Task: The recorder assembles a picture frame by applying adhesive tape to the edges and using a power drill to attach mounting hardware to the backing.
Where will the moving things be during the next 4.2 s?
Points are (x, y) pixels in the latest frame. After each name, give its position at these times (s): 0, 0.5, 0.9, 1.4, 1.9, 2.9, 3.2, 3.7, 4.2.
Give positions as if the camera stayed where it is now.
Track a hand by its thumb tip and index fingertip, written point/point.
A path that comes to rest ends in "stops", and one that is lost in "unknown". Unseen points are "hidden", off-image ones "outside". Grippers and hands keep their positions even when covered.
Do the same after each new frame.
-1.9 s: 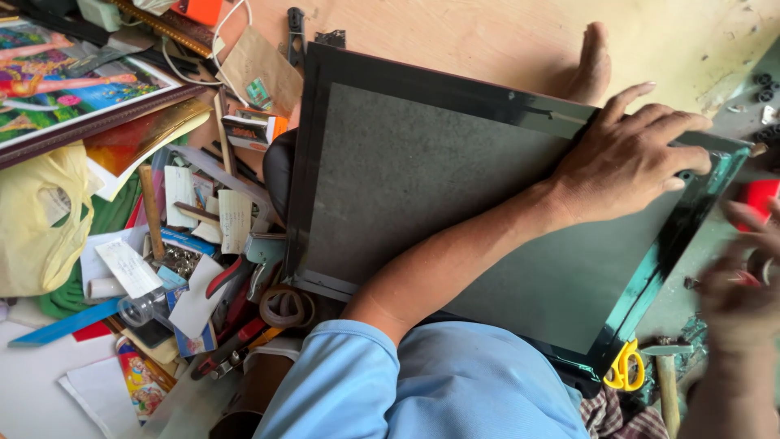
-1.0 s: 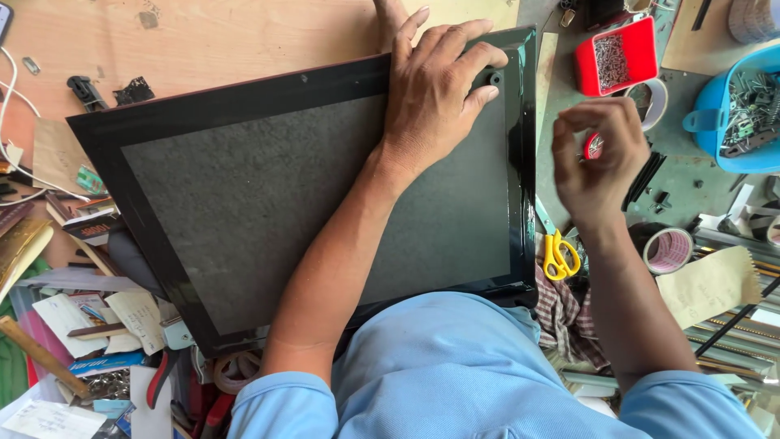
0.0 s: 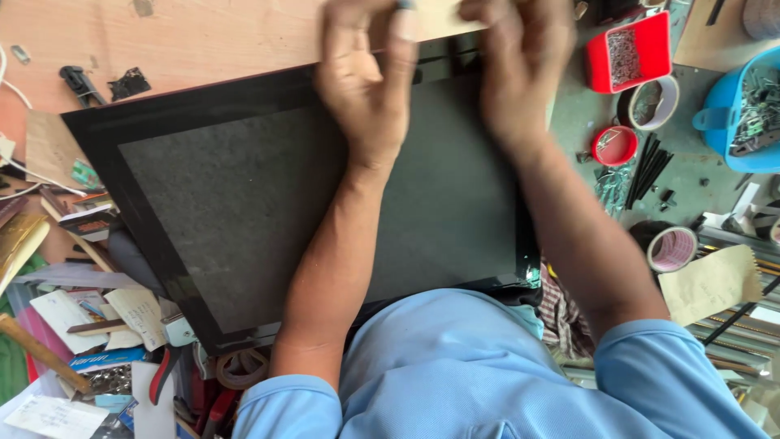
black picture frame: (331, 195) (333, 197) (334, 197) (331, 196) (331, 193) (338, 196) (336, 192) (355, 195) (348, 202)
round black rubber foot: (405, 4) (511, 74) (514, 75) (513, 76) (514, 74) (516, 79) (515, 74) hidden hidden
small metal screw: hidden hidden (559, 74) (532, 100) (541, 113) hidden hidden hidden hidden
left hand: (407, 27)/(399, 10) (513, 85)/(510, 62) (513, 86)/(515, 62) (514, 86)/(511, 66) (517, 83)/(513, 64) (517, 85)/(514, 68) (515, 82)/(514, 62) (512, 75)/(508, 47) (510, 70)/(504, 39)
right hand: (494, 9)/outside (605, 58)/(607, 58) (577, 72)/(572, 72) (567, 82)/(570, 88) (542, 115)/(559, 120) (578, 109)/(588, 116) (551, 82)/(556, 86) (519, 64)/(528, 65) (555, 51)/(570, 65)

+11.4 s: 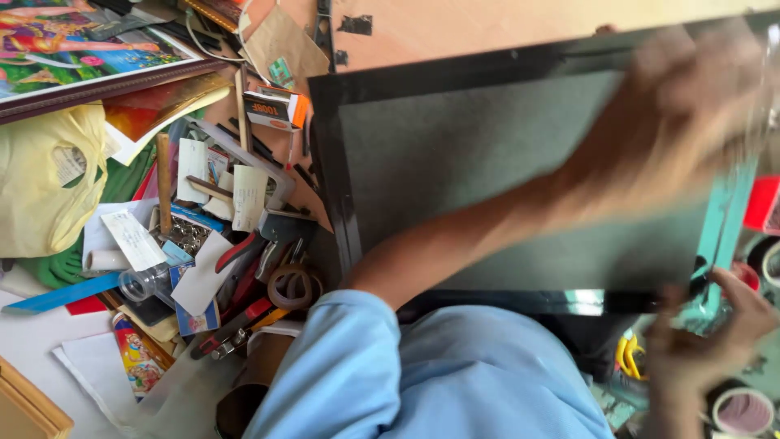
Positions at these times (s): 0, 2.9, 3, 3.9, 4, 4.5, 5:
black picture frame: (524, 189) hidden (556, 219) (549, 124) (544, 120) (529, 137) (513, 129)
left hand: (756, 159)/(773, 86) outside outside (775, 163)/outside (773, 153)/(779, 125) (775, 132)/(748, 107) (760, 114)/(746, 89)

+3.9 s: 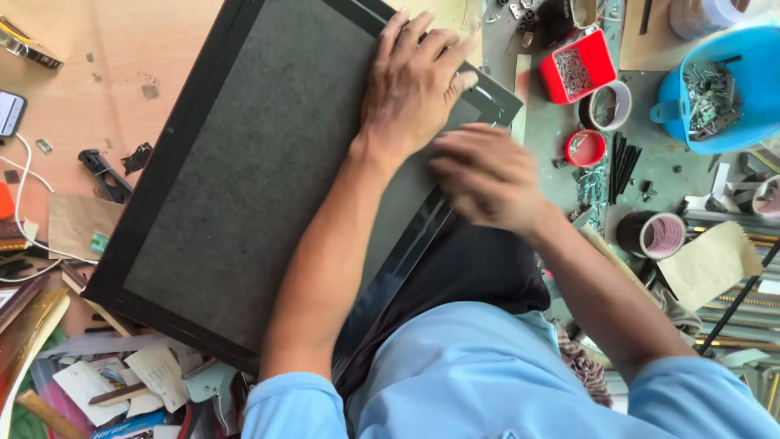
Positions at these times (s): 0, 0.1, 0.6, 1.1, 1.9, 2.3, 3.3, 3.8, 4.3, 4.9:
black picture frame: (299, 177) (300, 170) (305, 187) (305, 173) (282, 182) (301, 184) (296, 181) (290, 183) (286, 181) (297, 170)
left hand: (478, 74)/(477, 40) (472, 66)/(458, 43) (457, 53)/(428, 45) (443, 41)/(420, 28) unknown
right hand: (448, 177)/(437, 164) (533, 124)/(527, 116) (516, 21)/(521, 4) (503, 7)/(510, 3) (464, 120)/(461, 109) (459, 127)/(465, 120) (577, 86)/(566, 79) (579, 90)/(568, 78) (491, 110)/(495, 111) (476, 104)/(481, 105)

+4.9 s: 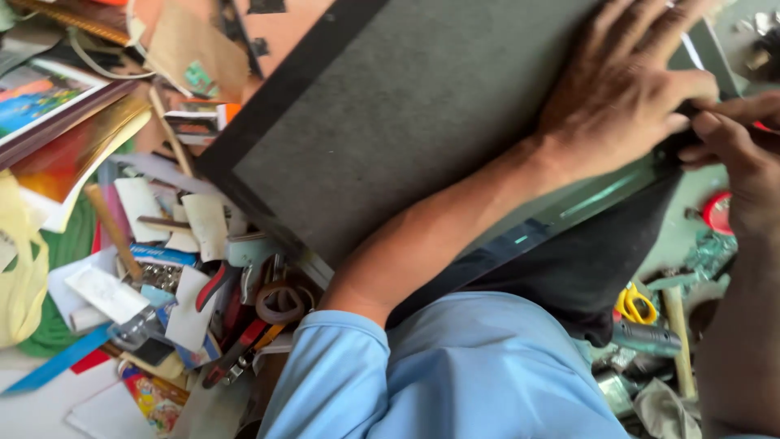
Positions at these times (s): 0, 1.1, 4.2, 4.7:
black picture frame: (457, 104) (445, 114) stops
round black rubber foot: (687, 109) hidden (690, 128) (697, 128)
left hand: (692, 121)/(697, 100) (678, 133)/(683, 110) (690, 129)/(695, 114) (699, 125)/(701, 114)
right hand: (704, 120)/(705, 123) (712, 156)/(708, 167) unknown

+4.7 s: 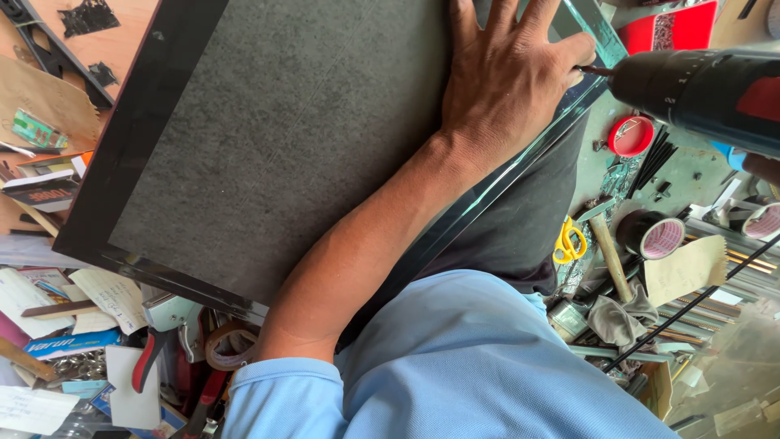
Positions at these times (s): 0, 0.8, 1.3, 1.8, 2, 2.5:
black picture frame: (323, 119) (359, 108) (378, 101) (392, 102) (404, 94) (398, 89)
cordless power drill: hidden (587, 275) (622, 293) stops
round black rubber foot: (576, 69) (588, 71) (593, 64) stops
left hand: (577, 67)/(577, 56) (591, 76)/(599, 56) stops

